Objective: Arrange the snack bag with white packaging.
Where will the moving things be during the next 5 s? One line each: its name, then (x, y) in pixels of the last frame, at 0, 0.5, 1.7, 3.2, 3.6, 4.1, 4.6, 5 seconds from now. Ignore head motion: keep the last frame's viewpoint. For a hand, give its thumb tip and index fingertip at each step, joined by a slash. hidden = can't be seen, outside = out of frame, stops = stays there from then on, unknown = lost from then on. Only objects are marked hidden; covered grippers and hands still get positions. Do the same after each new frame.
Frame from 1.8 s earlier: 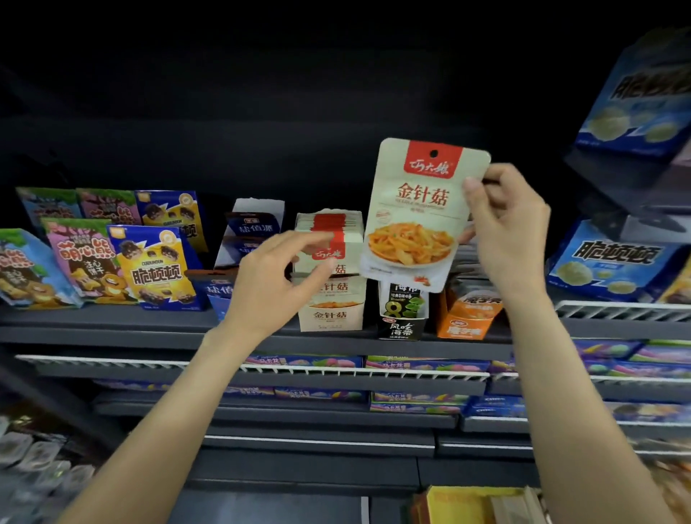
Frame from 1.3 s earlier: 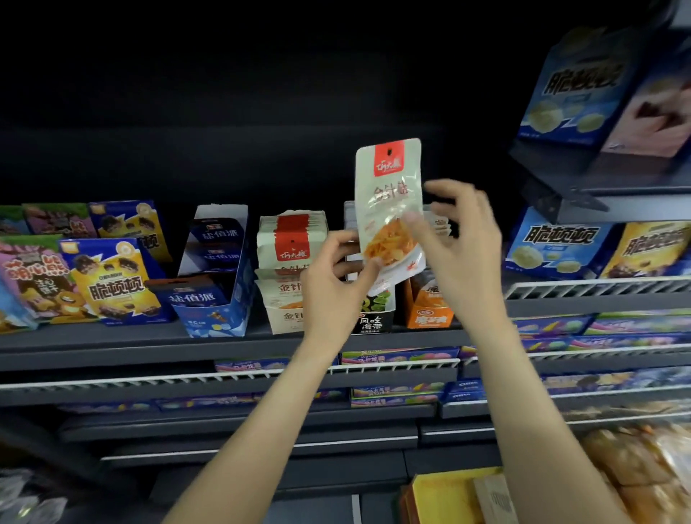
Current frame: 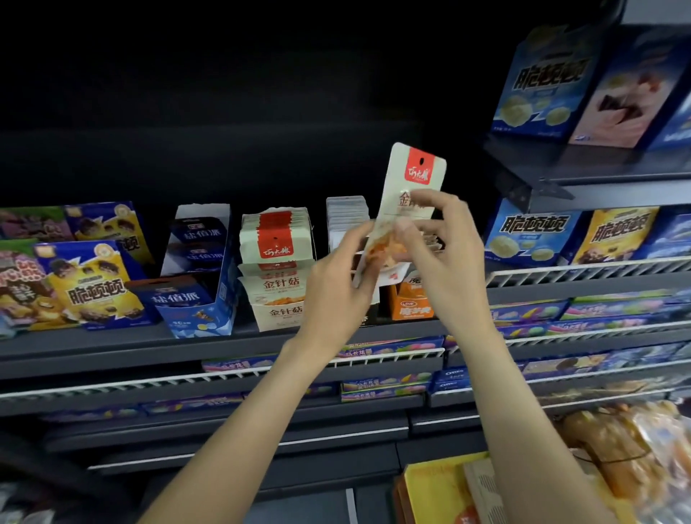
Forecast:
white enoki mushroom snack bag: (404, 211) (376, 174) (281, 277) hidden hidden hidden hidden hidden
white enoki mushroom snack bag: hidden hidden (271, 243) (411, 210) (436, 223) (421, 222) (379, 203) (285, 232)
left hand: (380, 260)/(375, 219) (286, 250)/(282, 233) (249, 290)/(256, 279) (412, 270)/(401, 235) (391, 279)/(376, 230) (404, 280)/(399, 243) (291, 268)/(286, 245) (249, 296)/(253, 292)
right hand: (400, 218)/(414, 190) (412, 178)/(411, 182) (326, 253)/(324, 249) (413, 236)/(419, 212) (470, 233)/(467, 216) (426, 240)/(431, 210) (409, 203)/(402, 196) (312, 227)/(306, 225)

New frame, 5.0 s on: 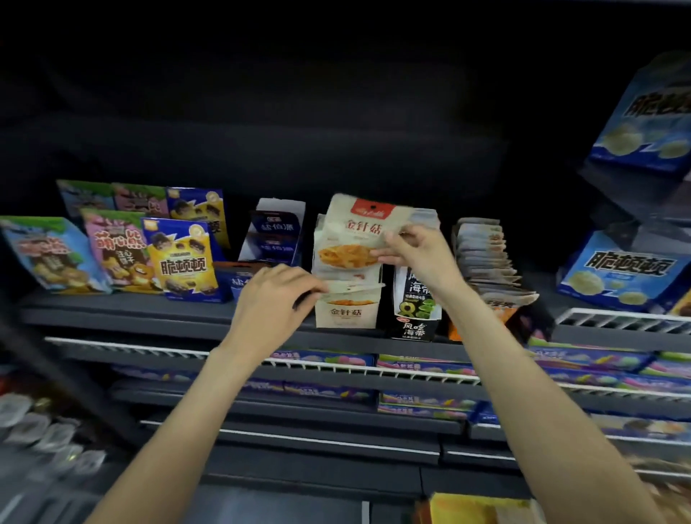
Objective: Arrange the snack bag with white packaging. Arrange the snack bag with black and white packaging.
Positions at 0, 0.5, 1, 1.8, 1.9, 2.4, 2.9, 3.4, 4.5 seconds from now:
white enoki mushroom snack bag: (360, 236) (346, 273) hidden hidden hidden hidden hidden hidden hidden
white enoki mushroom snack bag: hidden hidden (356, 235) (492, 245) (497, 247) (455, 243) (360, 244) (345, 279) (345, 264)
left hand: (318, 292)/(322, 288) (318, 278)/(322, 274) (318, 203)/(318, 203) (436, 258)/(438, 219) (436, 260)/(440, 221) (447, 261)/(428, 202) (333, 246)/(328, 203) (320, 247)/(327, 241) (413, 271)/(403, 230)
right hand: (386, 235)/(381, 232) (372, 272)/(378, 264) (370, 275)/(374, 245) (493, 281)/(491, 255) (497, 280)/(496, 254) (422, 307)/(434, 272) (380, 258)/(380, 256) (365, 283)/(375, 282) (411, 231)/(415, 205)

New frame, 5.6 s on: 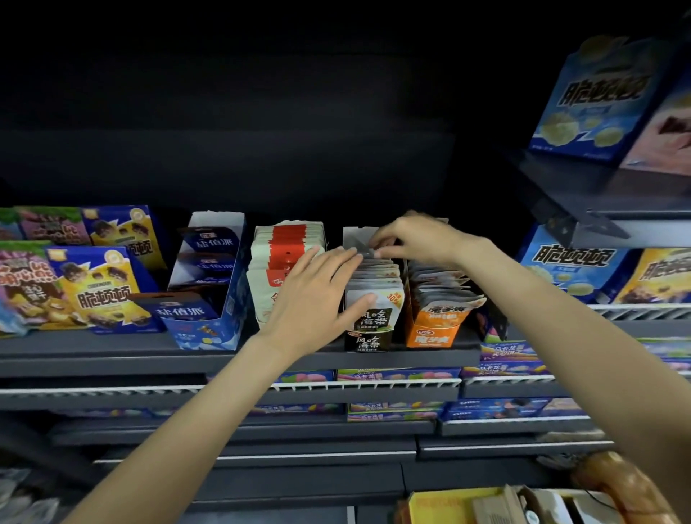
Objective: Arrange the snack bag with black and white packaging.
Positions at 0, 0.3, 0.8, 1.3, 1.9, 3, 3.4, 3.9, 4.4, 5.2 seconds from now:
black and white kelp snack bag: hidden hidden (370, 244) (395, 199) (365, 222) (391, 192) (367, 245) (358, 239) stops
black and white kelp snack bag: hidden hidden hidden hidden hidden hidden hidden hidden (360, 257) (388, 207)
left hand: (371, 289)/(352, 257) (370, 293)/(353, 266) (374, 294)/(357, 266) (344, 233)/(348, 223) (301, 259)/(309, 258) (360, 275)/(358, 254) (354, 295)/(359, 281) (354, 294)/(357, 281) (356, 298)/(357, 284) (303, 222)/(333, 232)
right hand: (373, 254)/(368, 246) (373, 250)/(368, 248) (378, 224)/(378, 223) (460, 162)/(456, 158) (440, 161)/(407, 172) (430, 165)/(428, 167) (367, 221)/(365, 221) (371, 255)/(367, 247) (370, 250)/(367, 245) (447, 173)/(453, 166)

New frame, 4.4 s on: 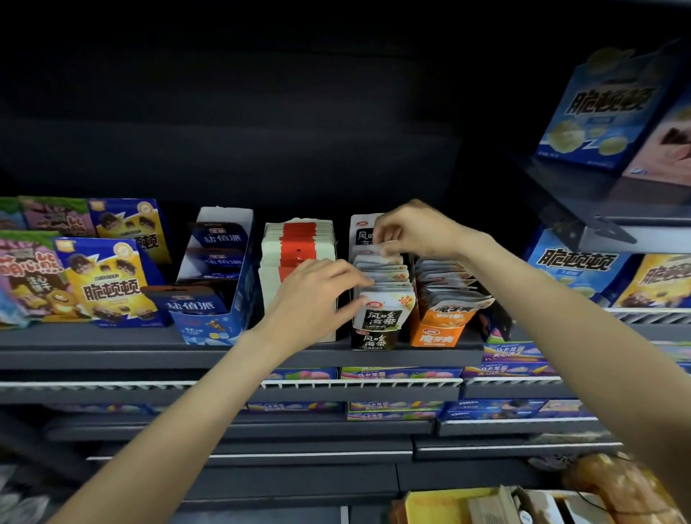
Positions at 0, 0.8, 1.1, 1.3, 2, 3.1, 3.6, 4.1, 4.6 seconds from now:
black and white kelp snack bag: (376, 255) (421, 204) (395, 229) (388, 236) (393, 223) (373, 235) (370, 231) (370, 231) hidden
black and white kelp snack bag: hidden hidden hidden hidden hidden hidden (378, 259) (393, 227) (392, 216)
left hand: (367, 296)/(368, 282) (319, 219)/(347, 230) (322, 243)/(318, 223) (319, 246)/(310, 222) (299, 227)/(314, 229) (367, 280)/(373, 275) (368, 282)/(375, 276) (368, 273)/(367, 266) (340, 241)/(340, 232)
right hand: (379, 249)/(376, 245) (464, 175)/(472, 168) (450, 219)/(446, 207) (452, 226)/(442, 216) (439, 210)/(437, 203) (378, 214)/(382, 199) (381, 251)/(373, 251) (420, 195)/(416, 191) (442, 175)/(441, 170)

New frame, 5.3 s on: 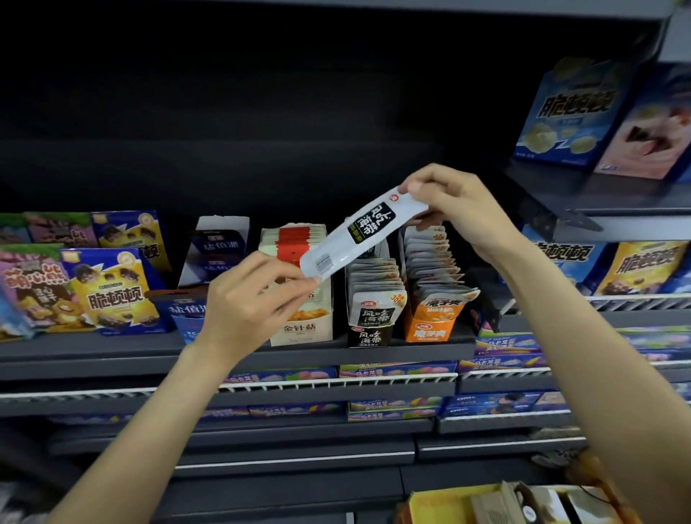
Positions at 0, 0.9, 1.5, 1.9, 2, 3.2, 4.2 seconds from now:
black and white kelp snack bag: (364, 232) (379, 201) (370, 235) (364, 242) stops
black and white kelp snack bag: hidden hidden hidden hidden hidden (382, 205) (364, 239)
left hand: (309, 277)/(307, 273) (319, 224)/(321, 220) (359, 279)/(364, 267) (347, 282)/(358, 272) (346, 281)/(358, 271) (332, 234)/(329, 227) (309, 286)/(304, 285)
right hand: (409, 182)/(399, 191) (421, 178)/(428, 175) (373, 209)/(376, 203) (369, 219)/(375, 206) (371, 222)/(373, 216) (429, 174)/(431, 172) (408, 206)/(398, 192)

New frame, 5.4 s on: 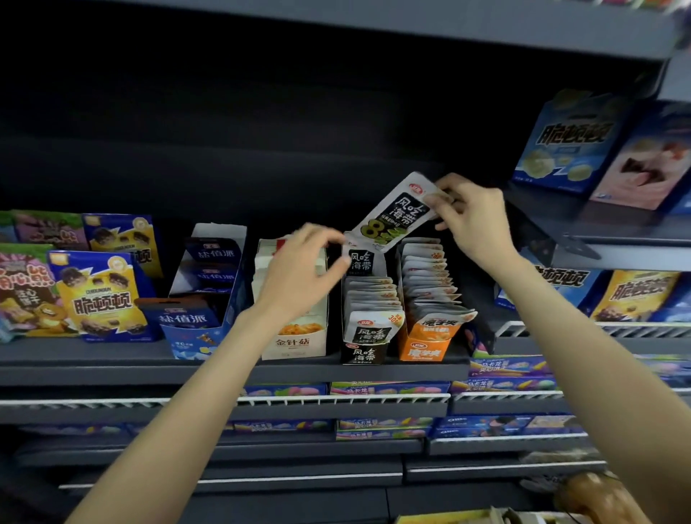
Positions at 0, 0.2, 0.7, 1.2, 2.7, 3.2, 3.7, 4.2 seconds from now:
black and white kelp snack bag: (397, 213) (375, 238) (361, 258) (362, 257) hidden hidden hidden hidden
black and white kelp snack bag: hidden hidden hidden (370, 280) (336, 258) (345, 250) (359, 255) (398, 229)
left hand: (349, 254)/(345, 235) (364, 294)/(360, 274) (355, 298)/(358, 282) (356, 299)/(358, 283) (288, 303)/(290, 296) (284, 296)/(289, 281) (307, 305)/(300, 266) (335, 260)/(344, 270)
right hand: (427, 194)/(429, 193) (390, 211)/(392, 206) (362, 240)/(375, 212) (378, 278)/(373, 272) (373, 204)/(372, 213) (401, 232)/(401, 219) (425, 228)/(411, 213) (450, 191)/(449, 195)

